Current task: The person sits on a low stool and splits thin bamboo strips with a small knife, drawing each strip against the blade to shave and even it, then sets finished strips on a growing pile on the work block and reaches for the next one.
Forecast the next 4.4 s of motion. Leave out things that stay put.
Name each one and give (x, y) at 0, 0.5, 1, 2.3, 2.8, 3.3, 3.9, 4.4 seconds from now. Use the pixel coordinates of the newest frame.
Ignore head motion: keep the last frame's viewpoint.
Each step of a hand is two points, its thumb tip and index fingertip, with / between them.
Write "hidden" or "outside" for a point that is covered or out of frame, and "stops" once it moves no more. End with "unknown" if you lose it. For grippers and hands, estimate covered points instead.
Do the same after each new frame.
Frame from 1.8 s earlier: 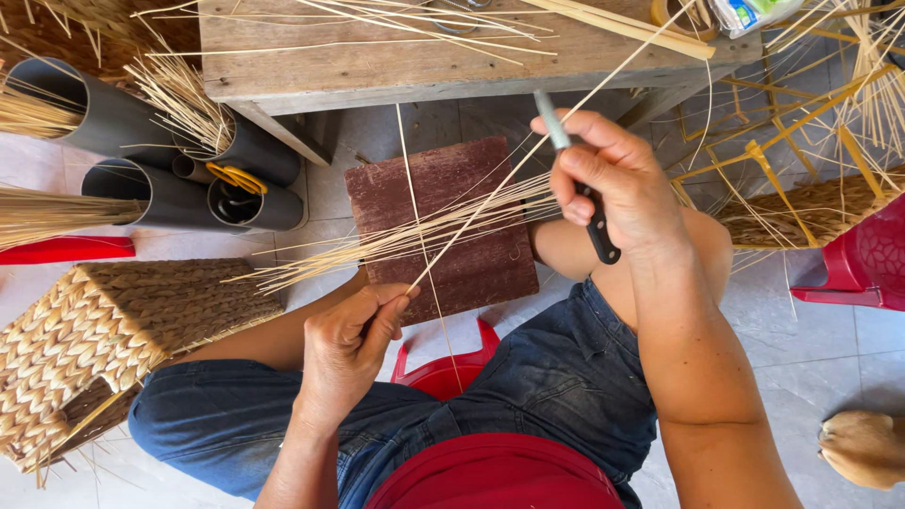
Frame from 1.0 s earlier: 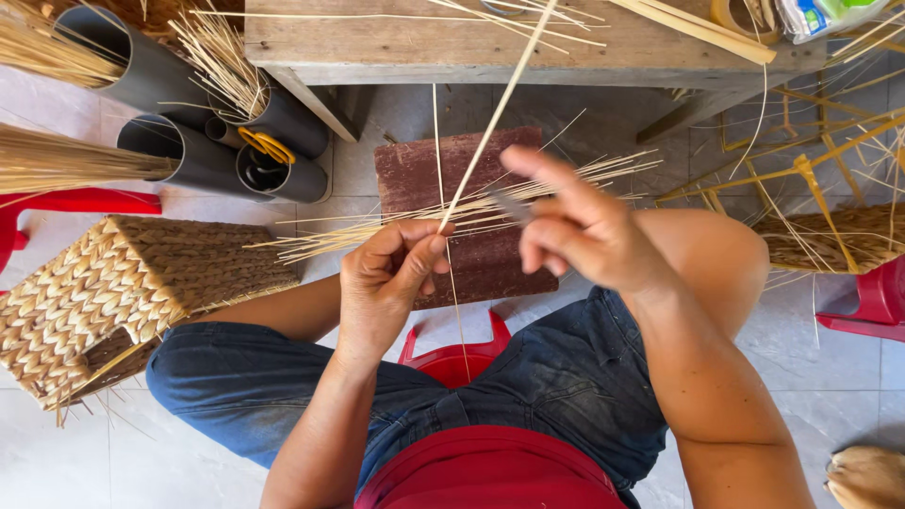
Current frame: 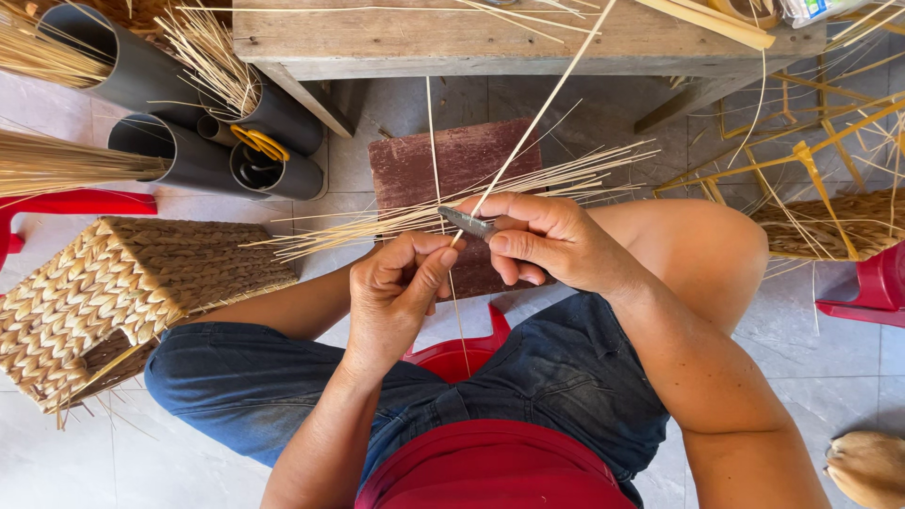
small black-handled knife: (509, 242) (555, 211) (639, 167) (505, 240) (696, 138) (649, 164) (535, 223) (579, 200)
thin bamboo strip: (530, 127) (542, 140) (562, 157) (537, 123) (609, 142) (417, 128) (458, 177) (491, 173)
left hand: (450, 256)/(456, 246) (438, 276)/(447, 270) (392, 304)/(401, 300) (446, 251)/(452, 249) (436, 280)/(447, 281) (407, 232)/(409, 218) (437, 190)/(437, 175) (401, 239)/(394, 212)
right hand: (497, 241)/(463, 207) (540, 194)/(510, 164) (634, 138)/(607, 97) (485, 236)/(456, 199) (708, 94)/(696, 71) (656, 134)/(634, 114) (528, 198)/(500, 150) (578, 172)/(553, 122)

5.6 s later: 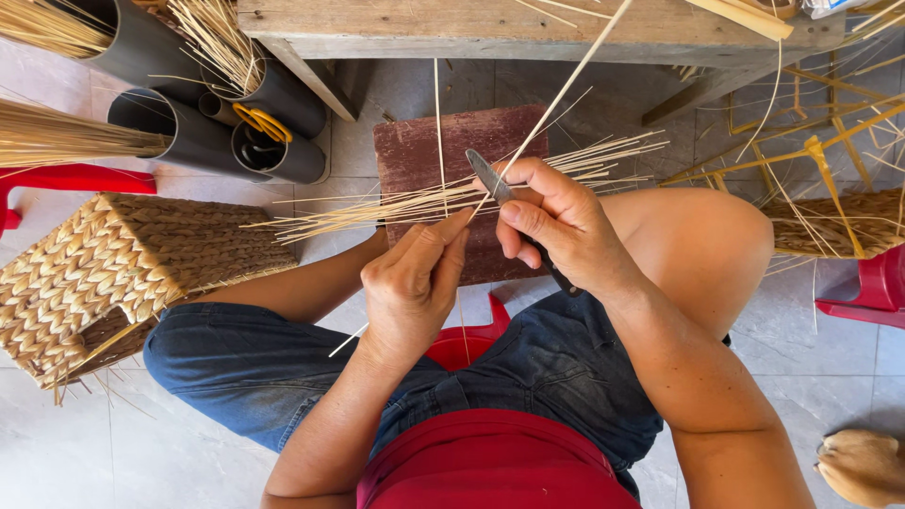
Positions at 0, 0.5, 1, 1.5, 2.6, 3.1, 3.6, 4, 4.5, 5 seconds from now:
small black-handled knife: (520, 221) (553, 198) (677, 149) (517, 237) (639, 157) outside (580, 57) (630, 74) (596, 86) (593, 86)
thin bamboo strip: (502, 175) (508, 180) (523, 182) (487, 179) (509, 172) outside hidden hidden hidden hidden
left hand: (462, 231)/(467, 208) (454, 244)/(457, 224) (421, 263)/(425, 250) (440, 233)/(441, 217) (402, 234)/(405, 216) (359, 237)/(359, 222) (420, 241)/(420, 230) (431, 193)/(432, 184) (430, 182)/(430, 182) (404, 178)/(402, 177)
right hand: (506, 207)/(488, 181) (538, 175)/(519, 152) (688, 112)/(704, 51) (497, 244)/(470, 171) (648, 116)/(630, 91) outside outside/(574, 4) (628, 18)/(621, 41) (583, 24)/(572, 46) (589, 28)/(570, 39)

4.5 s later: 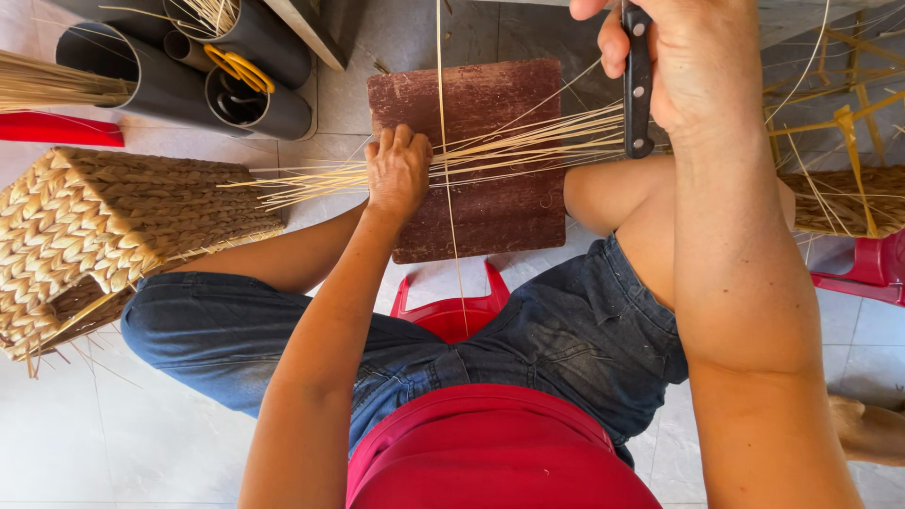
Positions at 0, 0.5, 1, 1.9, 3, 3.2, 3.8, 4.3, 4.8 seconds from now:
small black-handled knife: (636, 35) (634, 35) (510, 150) (687, 62) (691, 69) (791, 43) (546, 163) (787, 55) (542, 171)
thin bamboo strip: hidden (424, 136) (485, 81) (533, 86) (508, 118) (490, 126) (528, 97) (502, 143) (532, 91)
left hand: (432, 141)/(432, 140) (406, 136)/(404, 135) (426, 175)/(437, 161) (342, 235)/(354, 229) (390, 200)/(397, 190) (369, 202)/(373, 193) (463, 186)/(475, 185) (407, 211)/(422, 212) (451, 186)/(465, 185)
right hand: outside outside (484, 135)/(454, 94) (692, 11)/outside (698, 27)/outside outside (522, 141)/(497, 107) outside (519, 146)/(495, 105)

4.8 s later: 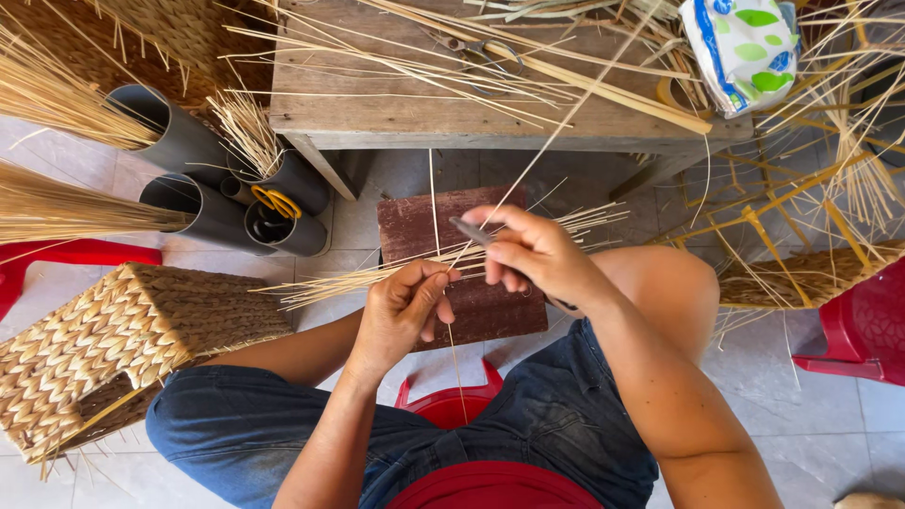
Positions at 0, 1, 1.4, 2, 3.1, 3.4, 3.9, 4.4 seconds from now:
small black-handled knife: (512, 263) (590, 233) (527, 247) (593, 215) (515, 258) (518, 255) (633, 204) (548, 260)
thin bamboo strip: (498, 206) (466, 220) (484, 226) (238, 141) (499, 213) (496, 217) (473, 251) (450, 233)
left hand: (442, 277)/(454, 277) (398, 294)/(409, 296) (424, 292)/(434, 293) (308, 254)/(318, 245) (446, 276)/(447, 251) (441, 281)/(453, 268) (409, 300)/(421, 288) (405, 297)/(418, 290)
right hand: (492, 245)/(472, 217) (585, 193)/(569, 157) (509, 223)/(488, 211) (593, 182)/(572, 167) (499, 237)/(477, 218) (503, 236)/(484, 217) (639, 172)/(628, 146) (536, 254)/(536, 183)

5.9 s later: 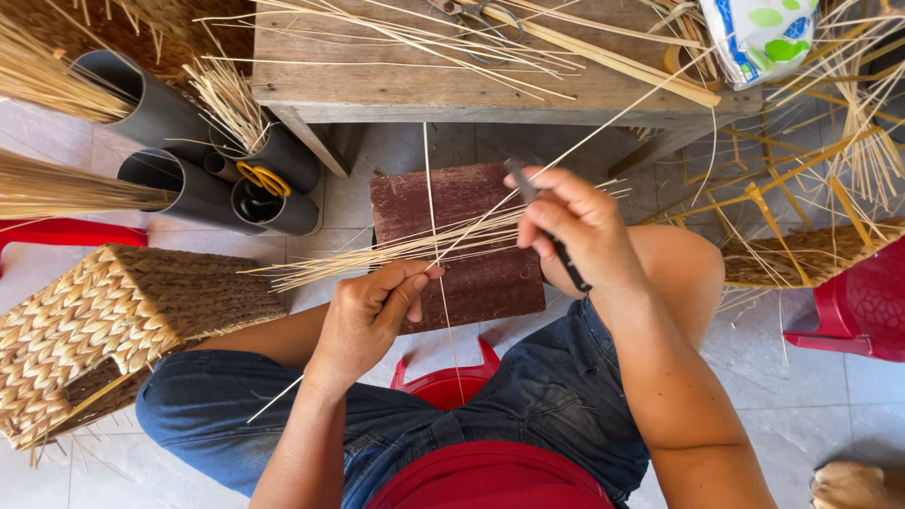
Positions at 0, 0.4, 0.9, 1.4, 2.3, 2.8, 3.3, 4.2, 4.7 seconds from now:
small black-handled knife: (547, 226) (706, 171) (534, 241) (663, 191) (681, 139) (649, 140) (619, 141) (633, 133) (659, 159)
thin bamboo strip: (481, 219) (437, 240) (504, 208) (483, 239) hidden hidden hidden hidden hidden
thin bamboo strip: hidden hidden hidden hidden hidden hidden hidden (431, 241) (458, 134)
left hand: (423, 279)/(436, 269) (404, 288)/(415, 260) (443, 272)/(461, 263) (411, 288)/(426, 283) (409, 281)/(412, 264) (418, 308)/(422, 295) (428, 253)/(426, 251) (432, 243)/(427, 244) (436, 175)/(435, 157)
right hand: (532, 204)/(515, 183) (730, 122)/(734, 82) (516, 233)/(494, 198) (668, 159)/(658, 129) (701, 75)/(680, 87) unknown

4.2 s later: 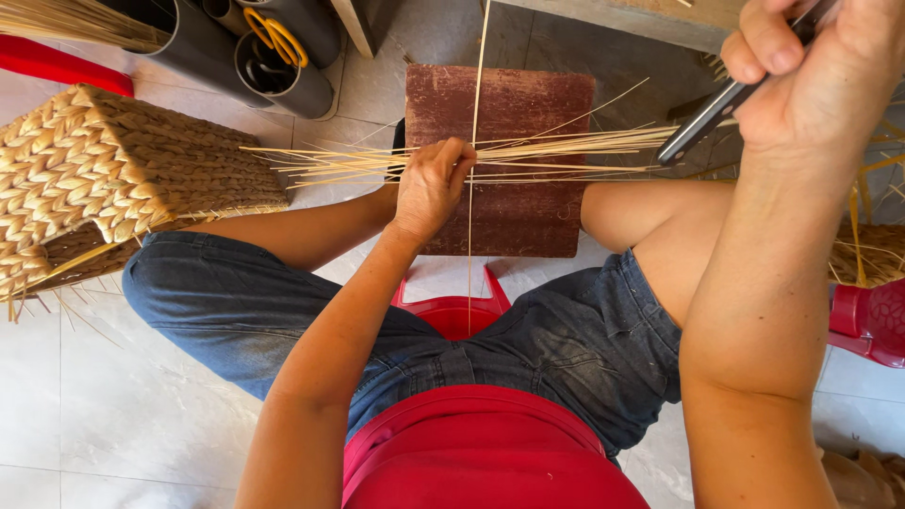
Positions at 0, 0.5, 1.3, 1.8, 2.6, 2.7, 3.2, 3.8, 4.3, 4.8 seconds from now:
small black-handled knife: (771, 59) (827, 99) (615, 166) (749, 128) (607, 185) (616, 176) (744, 134) (810, 129) (832, 131) (674, 182)
thin bamboo strip: (474, 151) (563, 9) (647, 58) (664, 91) (669, 51) (671, 54) (669, 93) (656, 128) (620, 117) outside
left hand: (474, 154)/(468, 154) (518, 64)/(524, 37) (500, 174)/(508, 173) (427, 214)/(439, 209) (490, 178)/(494, 177) (487, 177)/(493, 178) (447, 195)/(459, 195) (431, 214)/(442, 205) (419, 214)/(428, 208) (343, 71)/(334, 62)
right hand: outside/(805, 43) outside/(865, 21) (595, 135)/(576, 101) (768, 76)/(760, 17) (590, 145)/(565, 104) (603, 134)/(578, 103) (771, 80)/(751, 44) (867, 67)/(855, 26) (898, 65)/outside (674, 142)/(635, 124)

